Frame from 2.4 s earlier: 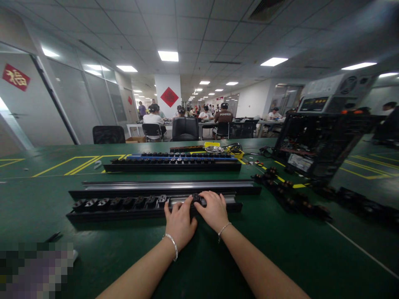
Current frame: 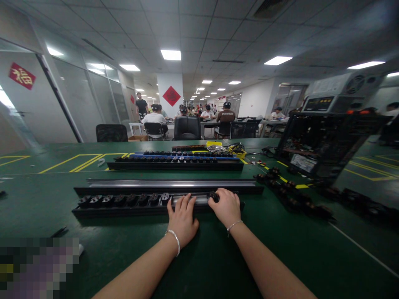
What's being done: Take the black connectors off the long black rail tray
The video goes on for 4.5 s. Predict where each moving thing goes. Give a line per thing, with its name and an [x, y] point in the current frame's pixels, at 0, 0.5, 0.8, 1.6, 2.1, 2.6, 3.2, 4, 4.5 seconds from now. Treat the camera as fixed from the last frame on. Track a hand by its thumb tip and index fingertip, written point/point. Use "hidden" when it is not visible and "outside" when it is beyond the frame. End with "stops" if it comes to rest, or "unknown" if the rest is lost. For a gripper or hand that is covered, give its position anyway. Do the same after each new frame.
black socket connector: [214, 197] [214, 197] [214, 197] [220, 197] [222, 196] [226, 195] [230, 195] [238, 194] [241, 194]
right hand: [212, 198]/[214, 196] [212, 198]/[214, 196] [212, 198]/[214, 195] [217, 198]/[219, 196] [220, 197]/[222, 195] [223, 197]/[225, 195] [228, 196]/[229, 197] [234, 195]/[237, 197] [236, 195]/[240, 197]

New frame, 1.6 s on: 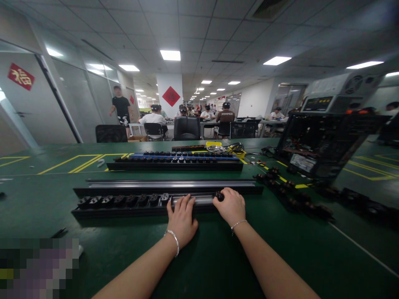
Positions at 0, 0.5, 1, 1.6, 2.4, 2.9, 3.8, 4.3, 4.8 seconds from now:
black socket connector: [219, 197] [222, 196] [225, 195] [229, 195] [238, 194] [241, 194] [253, 193] hidden hidden
right hand: [217, 198]/[219, 196] [220, 197]/[221, 195] [223, 197]/[225, 195] [227, 196]/[229, 197] [233, 195]/[237, 197] [236, 195]/[240, 197] [247, 194]/[251, 197] [270, 206]/[277, 211] [282, 201]/[285, 198]

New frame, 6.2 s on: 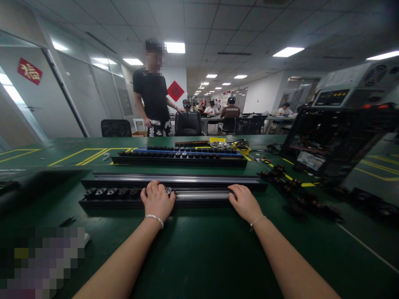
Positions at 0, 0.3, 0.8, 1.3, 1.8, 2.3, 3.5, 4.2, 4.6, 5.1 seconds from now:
black socket connector: [169, 191] [170, 192] [173, 191] [176, 191] [176, 192] [179, 191] [188, 192] [192, 193] [195, 193] [199, 193]
left hand: [171, 192]/[165, 190] [172, 192]/[167, 190] [177, 192]/[171, 190] [179, 193]/[173, 190] [178, 193]/[173, 190] [181, 195]/[178, 190] [184, 199]/[185, 190] [186, 202]/[188, 193] [189, 203]/[190, 194] [192, 207]/[194, 194]
right hand: [231, 193]/[228, 188] [231, 193]/[228, 188] [231, 193]/[228, 188] [231, 193]/[228, 188] [231, 193]/[227, 188] [231, 193]/[227, 188] [231, 193]/[227, 188] [231, 193]/[228, 188] [226, 193]/[223, 188] [199, 197]/[201, 187]

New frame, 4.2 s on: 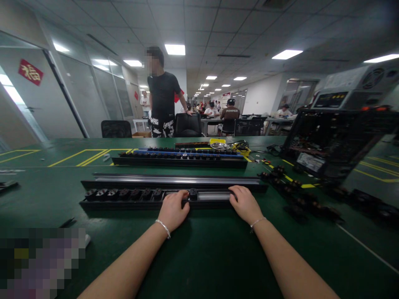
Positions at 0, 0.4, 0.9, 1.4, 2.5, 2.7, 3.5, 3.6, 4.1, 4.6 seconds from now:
black socket connector: [193, 194] [195, 194] [200, 195] [202, 194] [205, 193] [207, 193] [211, 193] [213, 193] [218, 193] [224, 193]
left hand: [187, 203]/[189, 194] [190, 204]/[191, 195] [193, 208]/[195, 195] [196, 211]/[198, 195] [195, 216]/[199, 193] [195, 216]/[199, 193] [195, 216]/[199, 201] stops
right hand: [232, 194]/[228, 189] [227, 194]/[224, 189] [200, 198]/[202, 188] [200, 197]/[203, 188] [204, 194]/[205, 189] [206, 194]/[206, 189] [210, 194]/[210, 190] [211, 194]/[211, 190] [217, 194]/[217, 190] [222, 194]/[223, 190]

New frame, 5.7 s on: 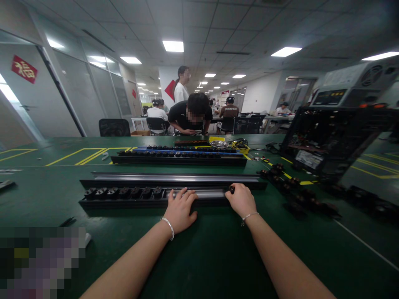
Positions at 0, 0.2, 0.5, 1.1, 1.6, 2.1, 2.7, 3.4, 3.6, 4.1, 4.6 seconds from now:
black socket connector: [232, 189] [232, 189] [235, 190] [239, 189] [241, 188] [243, 188] [246, 188] [249, 188] [249, 188] [270, 189] [283, 189]
right hand: [230, 191]/[230, 188] [230, 191]/[230, 189] [232, 191]/[232, 189] [236, 191]/[236, 188] [237, 191]/[239, 188] [239, 191]/[241, 188] [241, 191]/[244, 188] unknown

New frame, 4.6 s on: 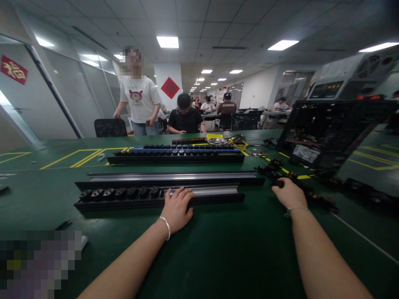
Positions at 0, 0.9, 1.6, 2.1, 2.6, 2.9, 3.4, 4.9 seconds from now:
black socket connector: [280, 184] [280, 194] hidden hidden hidden hidden hidden hidden
black socket connector: [154, 192] [154, 192] hidden hidden [164, 191] [166, 191] [172, 189] [178, 190]
left hand: [190, 209]/[195, 197] [189, 208]/[195, 196] [175, 189]/[174, 185] [162, 191]/[157, 190] [166, 190]/[163, 186] [169, 191]/[165, 185] [175, 190]/[168, 183] [181, 193]/[174, 193]
right hand: [273, 186]/[276, 181] [282, 196]/[282, 193] [274, 180]/[274, 182] [223, 196]/[223, 184] stops

